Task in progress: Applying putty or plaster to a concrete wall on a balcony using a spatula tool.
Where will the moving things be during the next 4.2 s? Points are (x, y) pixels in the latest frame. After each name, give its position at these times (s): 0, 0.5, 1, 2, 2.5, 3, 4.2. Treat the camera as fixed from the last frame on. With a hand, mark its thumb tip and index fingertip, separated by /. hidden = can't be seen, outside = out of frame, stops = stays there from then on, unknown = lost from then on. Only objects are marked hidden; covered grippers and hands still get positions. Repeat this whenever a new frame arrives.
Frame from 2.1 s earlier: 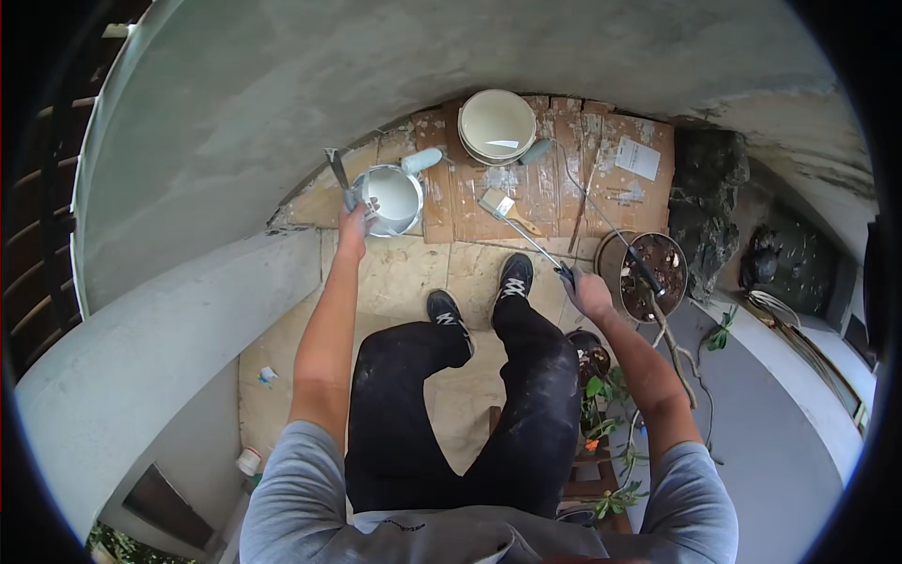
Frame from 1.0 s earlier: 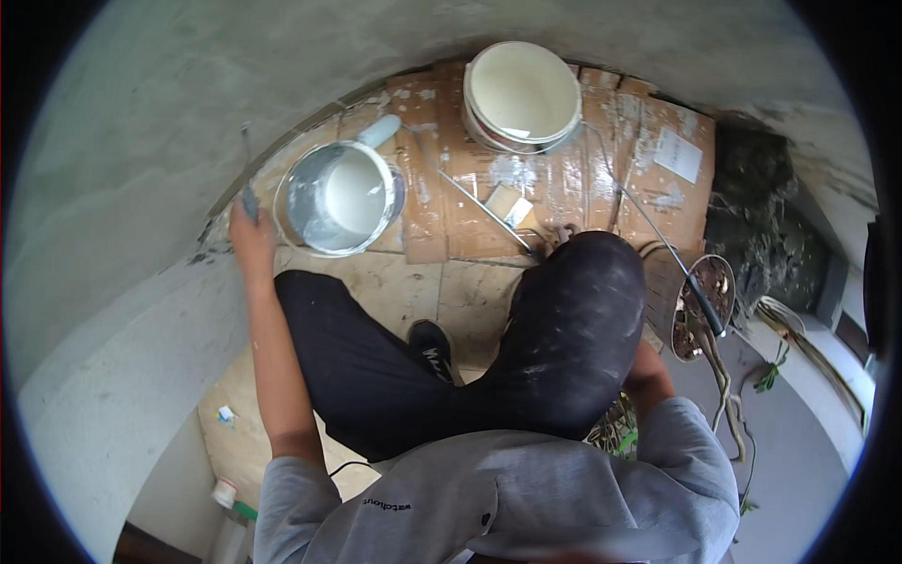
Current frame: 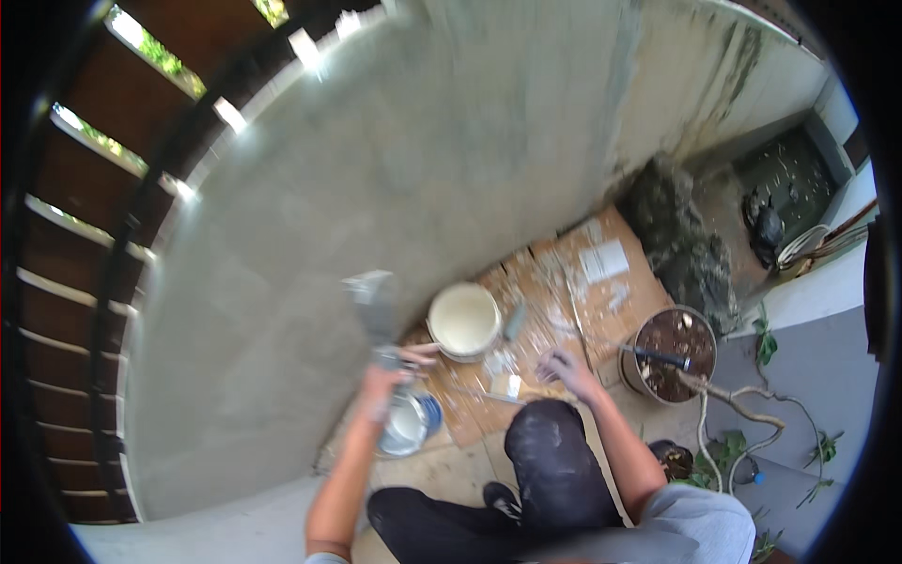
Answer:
metal putty knife with dark handle: (378, 321) (592, 99) outside outside outside outside outside
left hand: (408, 379)/(425, 359) (603, 264)/(583, 242) (571, 470)/(558, 448) (722, 504)/(707, 474) (721, 506)/(701, 482) (716, 514)/(697, 490) (726, 517)/(718, 501)
right hand: (545, 359)/(538, 364) (607, 130)/(613, 137) outside/(621, 17) outside outside outside outside

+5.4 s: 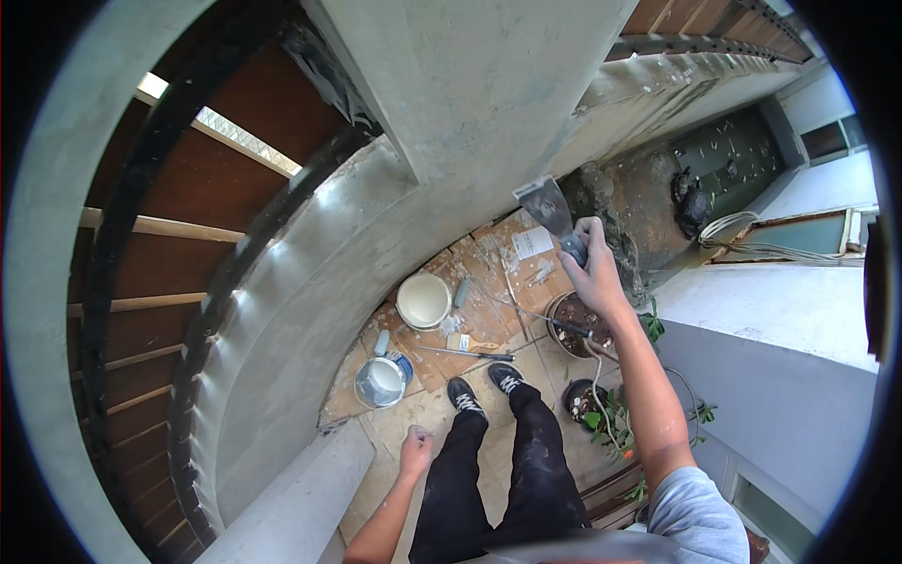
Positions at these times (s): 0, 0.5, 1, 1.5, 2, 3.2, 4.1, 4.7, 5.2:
metal putty knife with dark handle: (554, 219) (525, 142) (537, 141) (562, 97) (567, 91) (570, 113) (542, 84) (570, 115) (491, 423)
left hand: (431, 433)/(425, 432) (435, 465)/(425, 462) (451, 477)/(439, 474) (483, 484)/(475, 471) (487, 477)/(475, 468) (488, 483)/(479, 478) (495, 484)/(486, 478) (492, 484)/(482, 480) (498, 440)/(508, 435)
right hand: (565, 248)/(578, 229) (526, 159)/(530, 175) (542, 156)/(552, 163) (580, 111)/(598, 111) (580, 103)/(599, 98) (571, 125)/(580, 137) (545, 102)/(554, 115) (560, 129)/(568, 148) (504, 429)/(500, 440)

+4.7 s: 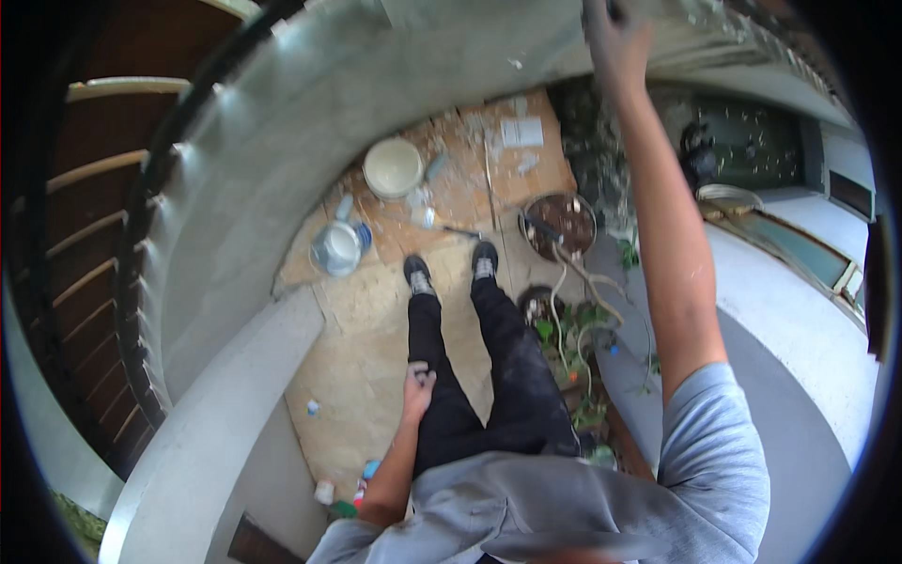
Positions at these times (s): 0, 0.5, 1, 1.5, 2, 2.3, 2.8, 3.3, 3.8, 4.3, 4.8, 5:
metal putty knife with dark handle: (609, 7) (443, 307) (403, 305) (394, 340) (378, 306) (383, 282) (345, 296) (355, 316) (357, 332) (356, 326) (449, 282) (474, 250)
long paint roller with pale blue sleeve: (493, 199) (493, 199) (493, 199) (483, 194) (557, 215) (841, 236) hidden hidden hidden hidden hidden hidden
left hand: (433, 373)/(425, 367) (447, 328)/(459, 325) (406, 311)/(412, 313) (402, 354)/(401, 355) (388, 318)/(386, 321) (385, 295)/(386, 302) (353, 302)/(357, 302) (359, 314)/(365, 322) (362, 328)/(368, 334) (351, 319)/(357, 316) (473, 345)/(493, 297) (485, 334)/(501, 257)
right hand: (592, 14)/(596, 38) (456, 317)/(449, 328) (561, 225)/(566, 220) (546, 240)/(549, 238) (589, 362)/(596, 361) (657, 399)/(657, 399) unknown

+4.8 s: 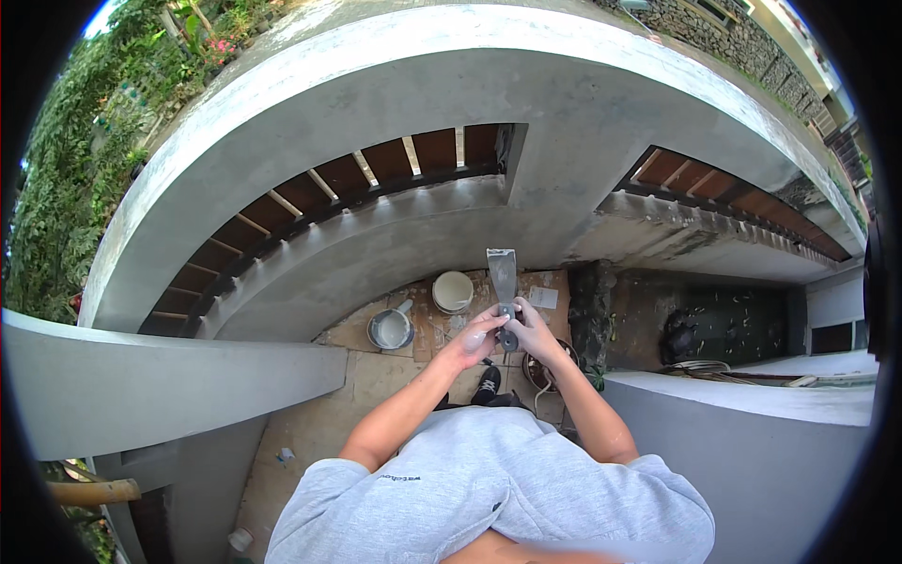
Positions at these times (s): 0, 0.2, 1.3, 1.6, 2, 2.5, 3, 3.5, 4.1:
metal putty knife with dark handle: (505, 293) (516, 284) (643, 96) (637, 87) (595, 184) (607, 119) (611, 102) (601, 101) (607, 126)
left hand: (507, 318)/(517, 306) (514, 311)/(523, 294) (385, 351)/(389, 357) (392, 343)/(394, 346) (389, 345)/(391, 348) (372, 369)/(374, 373) (396, 378)/(397, 379) (413, 392)/(410, 390) (411, 388)/(399, 382)
right hand: (507, 317)/(506, 308) (525, 306)/(517, 300) (662, 130)/(650, 93) (648, 112)/(659, 96) (584, 198)/(580, 208) (613, 137)/(631, 151) (622, 120)/(642, 125) (617, 117)/(638, 122) (613, 142)/(635, 151)

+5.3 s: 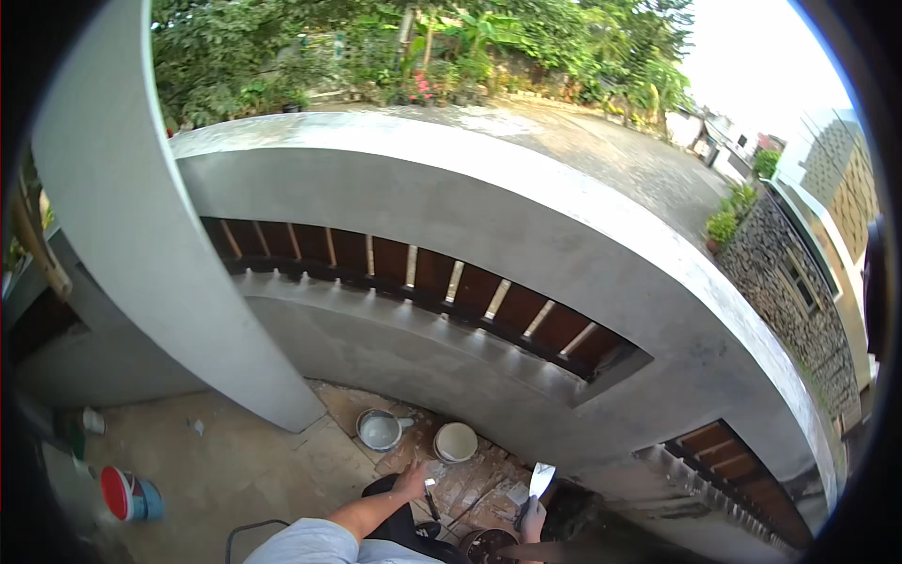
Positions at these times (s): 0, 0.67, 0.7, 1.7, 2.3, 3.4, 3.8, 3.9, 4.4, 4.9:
metal putty knife with dark handle: (537, 491) (451, 430) (451, 431) (617, 478) (729, 380) (715, 363) (706, 345) (714, 360) (722, 355) (688, 335)
left hand: (421, 482)/(424, 463) (305, 559)/(295, 555) (305, 562)/(295, 557) (351, 475)/(345, 468) (326, 461)/(323, 461) (369, 499)/(354, 486) (363, 507)/(348, 493) (366, 510)/(350, 498) (366, 506)/(351, 495) (334, 516)/(321, 506)
right hand: (537, 494)/(528, 504) (454, 445)/(460, 449) (455, 447)/(461, 448) (615, 499)/(615, 499) (730, 393)/(735, 400) (715, 376)/(722, 384) (714, 368)/(722, 376) (715, 374)/(723, 384) (712, 362)/(720, 353) (697, 352)/(708, 353)

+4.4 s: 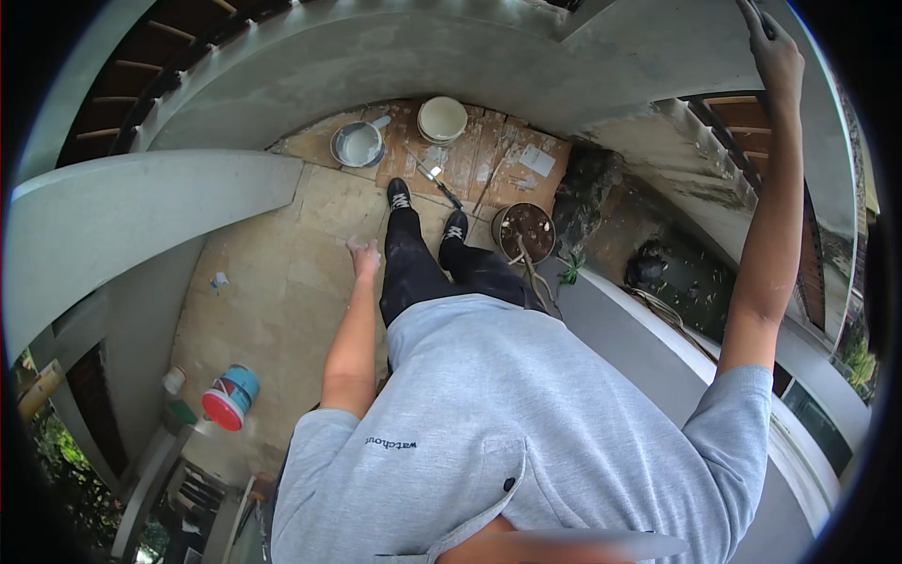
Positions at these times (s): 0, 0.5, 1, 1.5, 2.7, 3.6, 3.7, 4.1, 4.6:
metal putty knife with dark handle: (757, 14) outside outside outside outside outside outside outside hidden
left hand: (374, 240)/(356, 236) (351, 270)/(336, 267) (363, 256)/(348, 256) (352, 276)/(338, 278) (345, 223)/(332, 223) (319, 246)/(311, 250) (311, 244)/(302, 247) (296, 249)/(289, 253) (295, 203)/(284, 202)
right hand: (745, 14)/(753, 12) outside/(735, 2) (735, 0)/(746, 15) outside outside outside outside outside outside

